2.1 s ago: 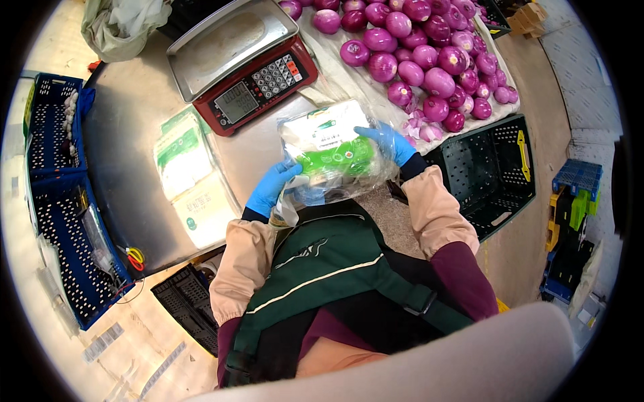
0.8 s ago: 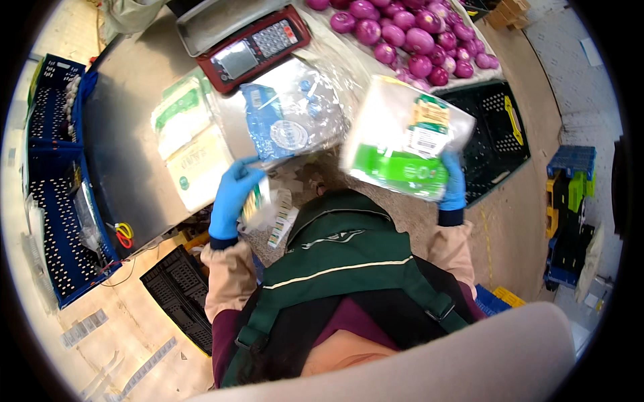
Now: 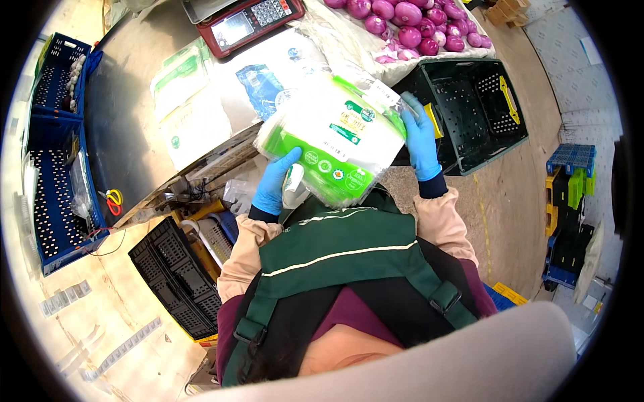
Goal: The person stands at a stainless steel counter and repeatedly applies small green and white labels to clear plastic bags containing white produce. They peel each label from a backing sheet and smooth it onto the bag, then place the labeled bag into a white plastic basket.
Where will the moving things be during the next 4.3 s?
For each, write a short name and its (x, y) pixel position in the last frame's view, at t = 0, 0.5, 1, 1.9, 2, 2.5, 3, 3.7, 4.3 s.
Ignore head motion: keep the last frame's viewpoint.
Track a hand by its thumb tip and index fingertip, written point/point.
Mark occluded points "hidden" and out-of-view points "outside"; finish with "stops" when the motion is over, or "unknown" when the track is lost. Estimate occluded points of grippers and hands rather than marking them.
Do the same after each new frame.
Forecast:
stack of clear bags with green band: (334, 141) (317, 156) (319, 151) (308, 165) (294, 169) hidden hidden (184, 133) (169, 122)
bunch of assorted printed plastic bags: hidden hidden (377, 87) (420, 107) (415, 101) (352, 135) hidden hidden hidden
strip of labels on backing paper: (294, 183) (291, 195) (295, 180) (266, 204) (252, 206) hidden hidden (209, 170) (192, 182)
left hand: (295, 152)/(301, 144) (293, 164)/(297, 156) (298, 153)/(304, 147) (273, 177)/(281, 171) (258, 177)/(269, 172) unknown
right hand: (403, 114)/(401, 99) (367, 138)/(369, 145) (404, 123)/(384, 115) (469, 117)/(455, 103) (456, 120)/(450, 112) (363, 127)/(362, 128) (363, 135)/(363, 133) (214, 118)/(215, 113) (198, 162)/(189, 143)

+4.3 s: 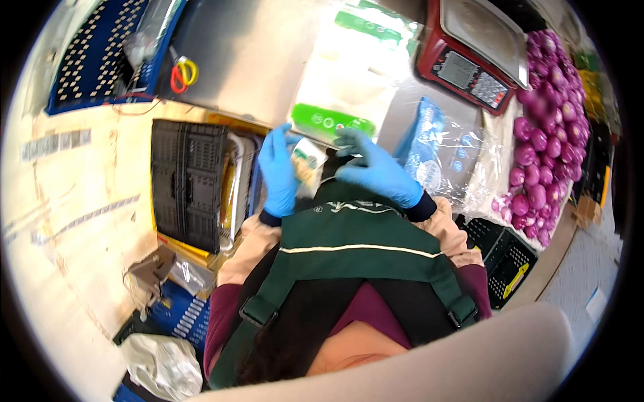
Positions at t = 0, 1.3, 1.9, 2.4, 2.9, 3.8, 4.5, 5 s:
strip of labels on backing paper: (308, 165) (327, 120) (329, 135) (299, 137) (334, 116) (333, 104) (284, 137) (336, 109)
left hand: (281, 134)/(288, 126) (327, 114)/(329, 110) (334, 134)/(337, 131) (297, 131)/(299, 116) (340, 102)/(337, 106) (331, 81)/(334, 86) (283, 134)/(284, 121) (338, 81)/(337, 84)
right hand: (341, 172)/(341, 134) (373, 105)/(371, 95) (350, 107)/(350, 96) (372, 76)/(371, 69) (350, 92)/(347, 82) (378, 45)/(374, 34) (353, 118)/(350, 108) (360, 60)/(355, 54)

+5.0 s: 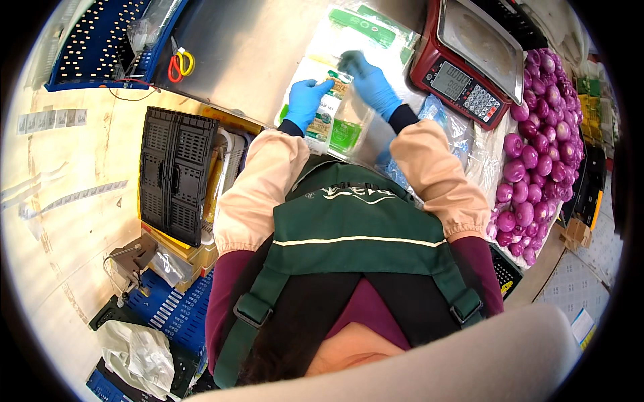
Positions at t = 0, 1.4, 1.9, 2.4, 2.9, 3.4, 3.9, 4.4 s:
strip of labels on backing paper: (324, 111) (321, 122) (257, 140) (156, 213) (277, 142) (321, 123) (264, 131) (324, 112)
left hand: (329, 83)/(328, 87) (326, 114)/(325, 118) (254, 145)/(255, 135) (144, 215)/(137, 210) (274, 132)/(279, 123) (330, 112)/(327, 114) (263, 131)/(266, 116) (330, 84)/(328, 92)
right hand: (352, 64)/(348, 58) (339, 106)/(339, 90) (339, 130)/(344, 122) (339, 125)/(337, 118) (384, 65)/(380, 66) (339, 96)/(338, 84) (341, 117)/(338, 111) (344, 78)/(339, 70)

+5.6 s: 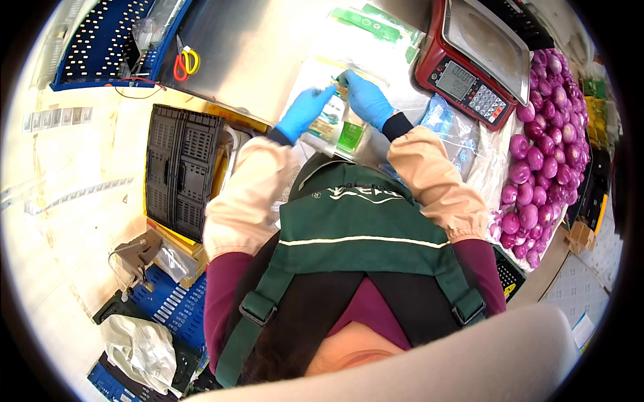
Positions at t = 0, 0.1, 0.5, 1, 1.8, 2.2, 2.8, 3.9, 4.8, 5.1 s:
strip of labels on backing paper: (328, 119) (315, 138) (275, 131) (333, 110) (287, 128) (330, 111) (276, 130) (276, 128) (306, 152) (273, 125)
left hand: (332, 97)/(327, 104) (320, 126)/(321, 128) (272, 132)/(274, 117) (339, 79)/(334, 87) (284, 121)/(287, 107) (338, 80)/(333, 89) (272, 128)/(277, 117) (278, 128)/(282, 117) (309, 144)/(315, 138) (274, 128)/(277, 114)
right hand: (344, 91)/(341, 80) (343, 110)/(340, 92) (345, 117)/(344, 111) (355, 73)/(349, 63) (350, 105)/(347, 101) (352, 77)/(349, 70) (346, 117)/(344, 110) (345, 121)/(345, 110) (345, 124)/(341, 101) (348, 122)/(344, 110)

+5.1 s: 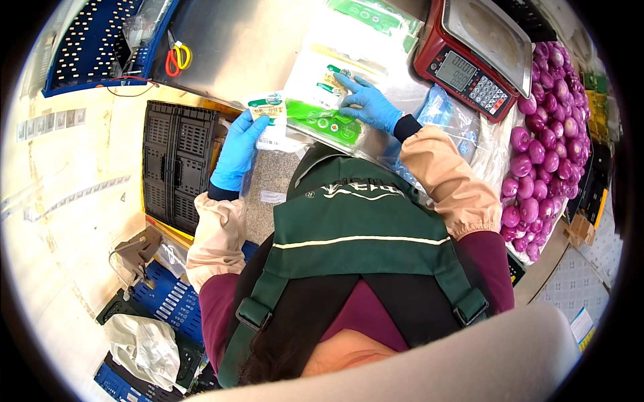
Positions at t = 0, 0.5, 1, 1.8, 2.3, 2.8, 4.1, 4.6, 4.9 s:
strip of labels on backing paper: (268, 119) (329, 107) (288, 117) (311, 117) (319, 107) (313, 136) (312, 114) (264, 161) hidden
left hand: (268, 122)/(271, 107) (335, 70)/(334, 76) (283, 129)/(288, 118) (298, 115)/(300, 104) (318, 90)/(319, 85) (314, 137)/(318, 131) (307, 106)/(308, 110) (257, 173)/(262, 176) (273, 168)/(277, 169)
right hand: (344, 113)/(341, 101) (350, 65)/(348, 57) (344, 119)/(341, 103) (329, 70)/(327, 59) (368, 68)/(363, 65) (343, 113)/(338, 90) (346, 74)/(341, 74) (336, 92)/(341, 75) (345, 85)/(350, 63)

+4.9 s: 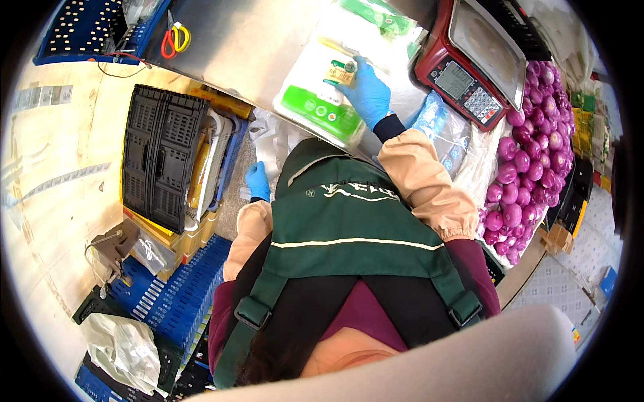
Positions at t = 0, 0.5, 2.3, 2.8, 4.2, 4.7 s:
stack of clear bags with green band: (328, 92) (328, 92) (339, 92) (333, 99) (490, 230) (463, 207)
left hand: (260, 162)/(263, 164) (259, 145)/(259, 142) (281, 169)/(279, 162) (325, 137)/(274, 111) (463, 194)/(473, 175) (437, 183)/(446, 165)
right hand: (347, 83)/(355, 62) (354, 118)/(357, 102) (360, 79)/(368, 61) (374, 109)/(372, 93) (484, 253)/(486, 246) (470, 227)/(471, 217)

